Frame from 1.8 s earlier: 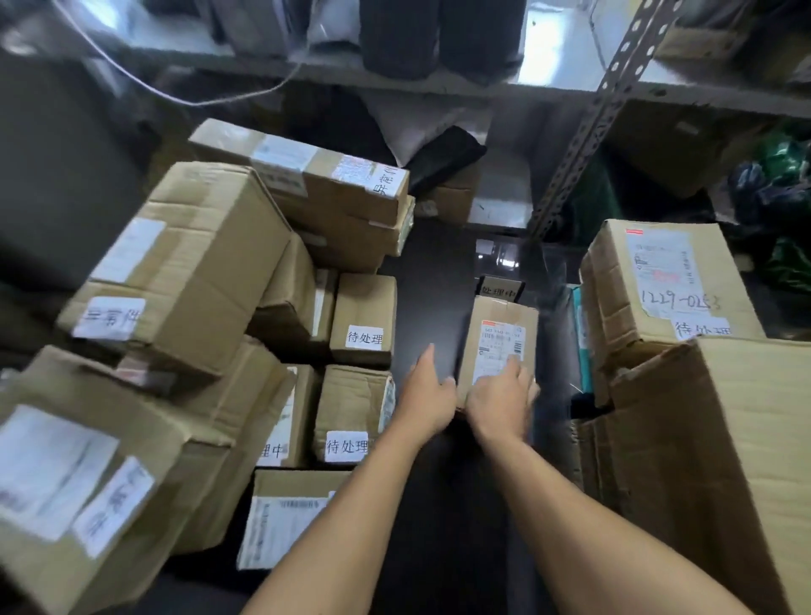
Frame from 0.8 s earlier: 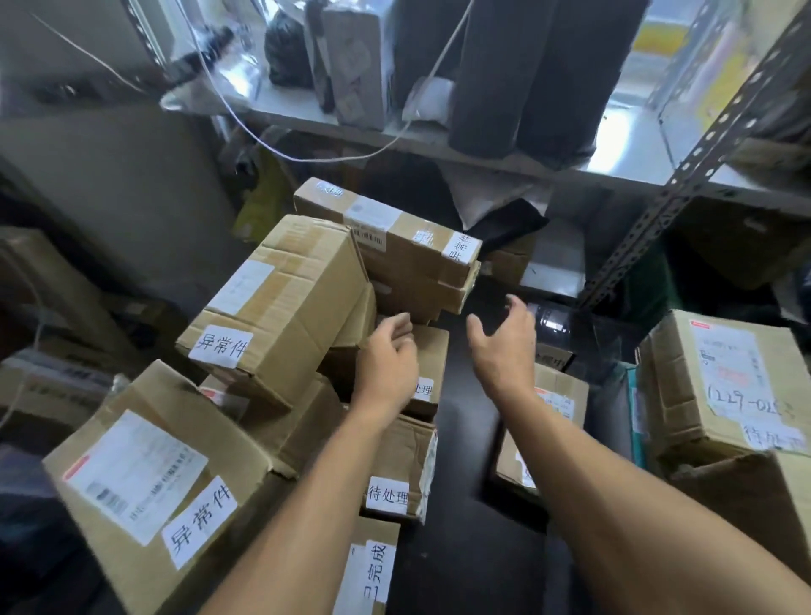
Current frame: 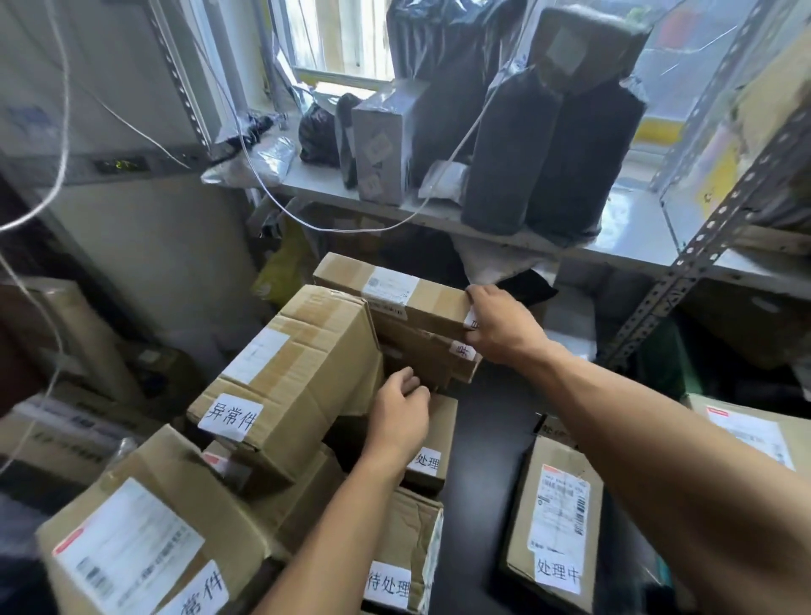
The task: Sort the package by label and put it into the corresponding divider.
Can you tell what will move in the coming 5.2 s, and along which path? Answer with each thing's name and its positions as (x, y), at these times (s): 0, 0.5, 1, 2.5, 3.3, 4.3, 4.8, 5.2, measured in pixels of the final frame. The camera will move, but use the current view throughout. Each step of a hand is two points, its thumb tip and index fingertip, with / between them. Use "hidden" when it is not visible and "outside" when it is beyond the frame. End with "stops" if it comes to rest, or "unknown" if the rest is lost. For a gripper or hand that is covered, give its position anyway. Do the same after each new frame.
long narrow cardboard box labeled 异常件: (395, 294) (528, 175) outside outside outside outside stops
left hand: (420, 388)/(412, 367) (612, 248)/(577, 242) outside outside outside outside (565, 343)/(571, 346) (450, 362)/(428, 357)
right hand: (466, 333)/(468, 304) (595, 293)/(640, 255) outside outside outside outside (769, 298)/(690, 275) (496, 342)/(497, 334)

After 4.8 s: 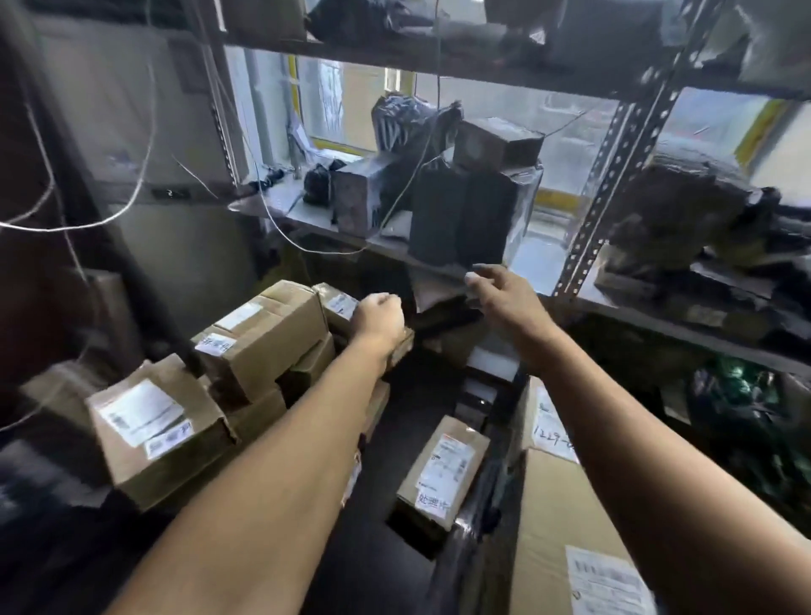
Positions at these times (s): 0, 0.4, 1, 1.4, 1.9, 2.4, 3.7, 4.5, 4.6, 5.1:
long cardboard box with handwritten number, labeled 异常件: (345, 312) (345, 312) (357, 319) (380, 302) (585, 331) (782, 532) (683, 605) (669, 596) (662, 592) outside
left hand: (396, 301)/(407, 307) (369, 337)/(359, 336) (381, 334)/(351, 335) (393, 332)/(371, 315) (584, 386)/(579, 354) (778, 576)/(759, 568) outside outside outside (693, 600)/(680, 599)
right hand: (462, 272)/(464, 271) (403, 328)/(410, 326) (401, 324)/(401, 329) (414, 327)/(410, 330) (617, 352)/(605, 359) outside/(805, 575) outside outside outside outside/(701, 602)

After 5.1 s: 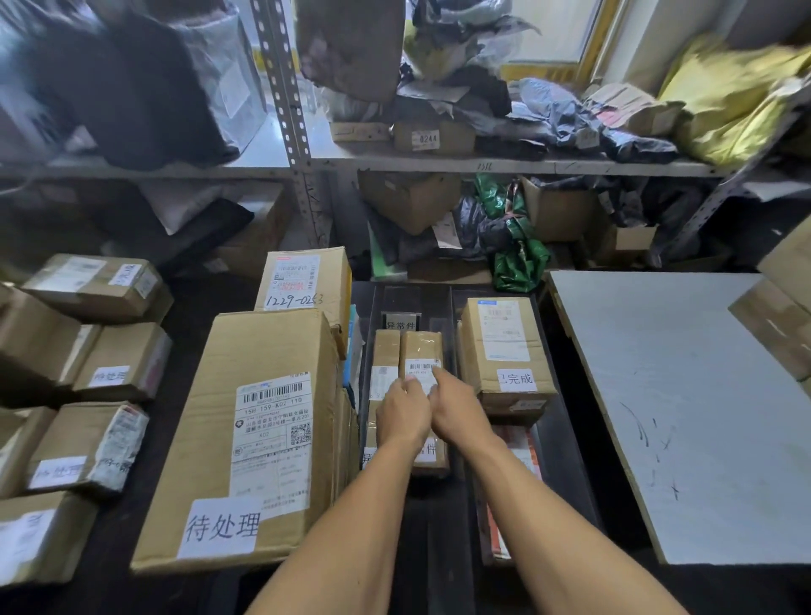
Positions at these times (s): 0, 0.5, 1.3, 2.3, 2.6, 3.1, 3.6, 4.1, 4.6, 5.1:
small cardboard box labeled 已完成: (95, 285) (95, 285) (95, 285) (86, 236) (134, 203) (429, 205) (568, 351) (539, 496) (527, 485) (507, 475)
left hand: (405, 379)/(410, 383) (317, 205)/(315, 200) (48, 302)/(55, 295) (22, 244)/(74, 258) (53, 239)/(73, 235) (313, 227)/(317, 205) (489, 328)/(477, 307) (513, 423)/(500, 397) (489, 433)/(482, 411) (460, 340)/(450, 314)
right hand: (437, 391)/(432, 377) (342, 206)/(358, 188) (78, 296)/(108, 242) (51, 269)/(108, 228) (102, 241)/(156, 186) (404, 258)/(481, 200) (553, 396)/(617, 356) (509, 543)/(573, 507) (484, 525)/(558, 500) (486, 384)/(558, 342)

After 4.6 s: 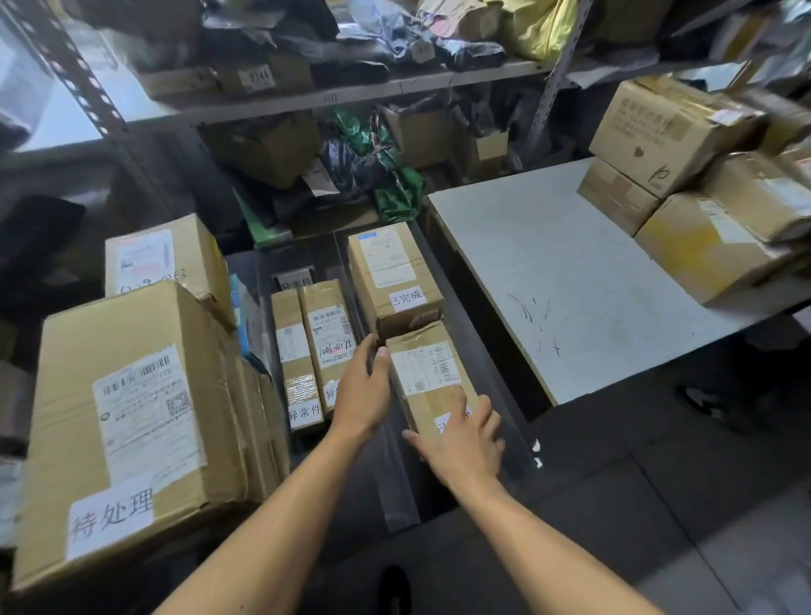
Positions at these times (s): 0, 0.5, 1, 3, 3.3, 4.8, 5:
creased taped cardboard box labeled 异常件: outside outside outside hidden outside (406, 295) (351, 288)
left hand: (382, 348)/(375, 332) (315, 265)/(305, 246) outside unknown
right hand: (404, 428)/(461, 385) (353, 300)/(412, 245) outside unknown

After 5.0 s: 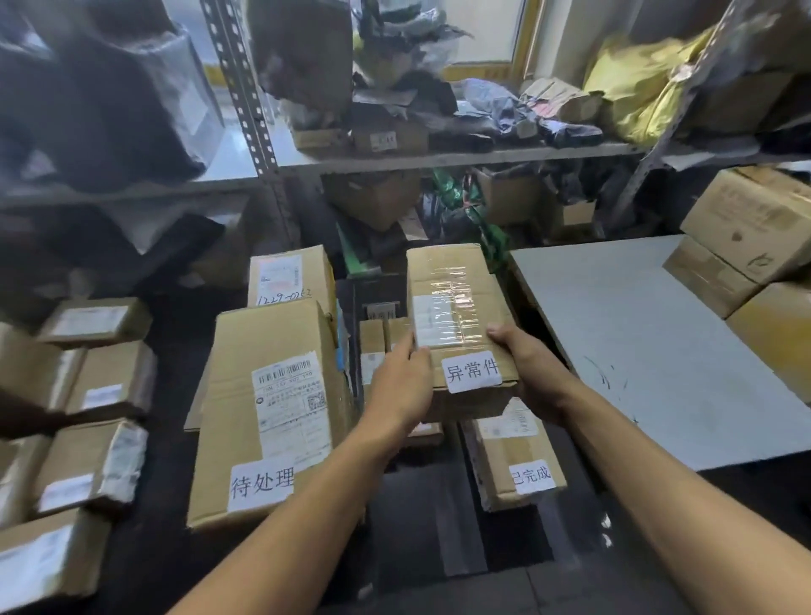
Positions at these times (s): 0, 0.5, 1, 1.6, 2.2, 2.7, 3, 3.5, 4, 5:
creased taped cardboard box labeled 异常件: (459, 327) (401, 323) (399, 333) (381, 353) stops
wide cardboard box labeled 异常件: outside outside outside outside outside outside outside outside outside (388, 265)
left hand: (427, 338)/(447, 323) (382, 346)/(373, 344) (383, 357)/(380, 354) (365, 293)/(350, 282) (55, 146)/(55, 136) outside outside outside outside (354, 261)/(354, 266)
right hand: (489, 326)/(469, 334) (422, 335)/(413, 338) (417, 350)/(412, 349) (416, 285)/(427, 276) (156, 161)/(193, 132) outside outside outside outside (436, 263)/(422, 270)

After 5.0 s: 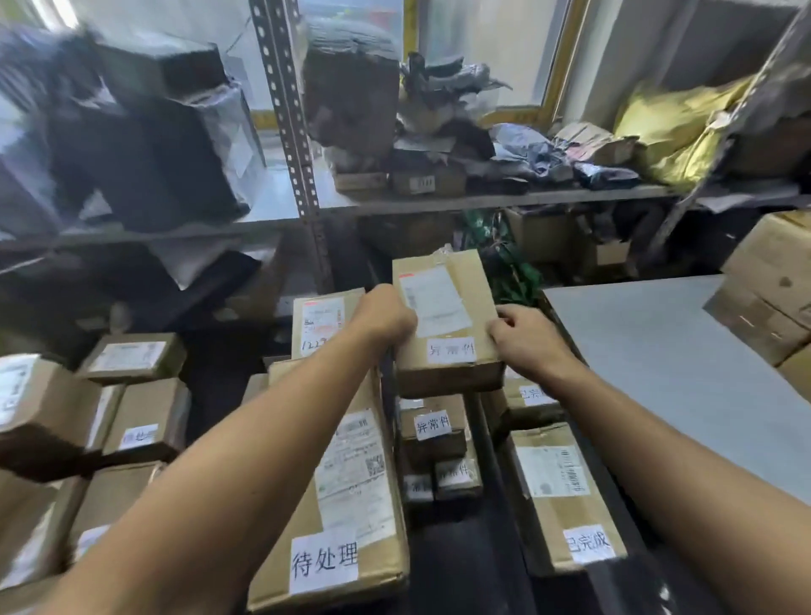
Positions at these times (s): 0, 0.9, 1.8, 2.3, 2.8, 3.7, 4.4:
wide cardboard box labeled 异常件: (444, 320) (426, 355) (390, 354) stops
large cardboard box labeled 处理中: outside outside outside outside outside (2, 440) (219, 405)
left hand: (407, 314)/(406, 318) (411, 343)/(406, 343) outside outside outside outside (166, 440)/(180, 434)
right hand: (491, 318)/(475, 324) (460, 357)/(467, 348) (99, 214)/(126, 185) outside outside (48, 442)/(91, 421) (247, 413)/(288, 399)

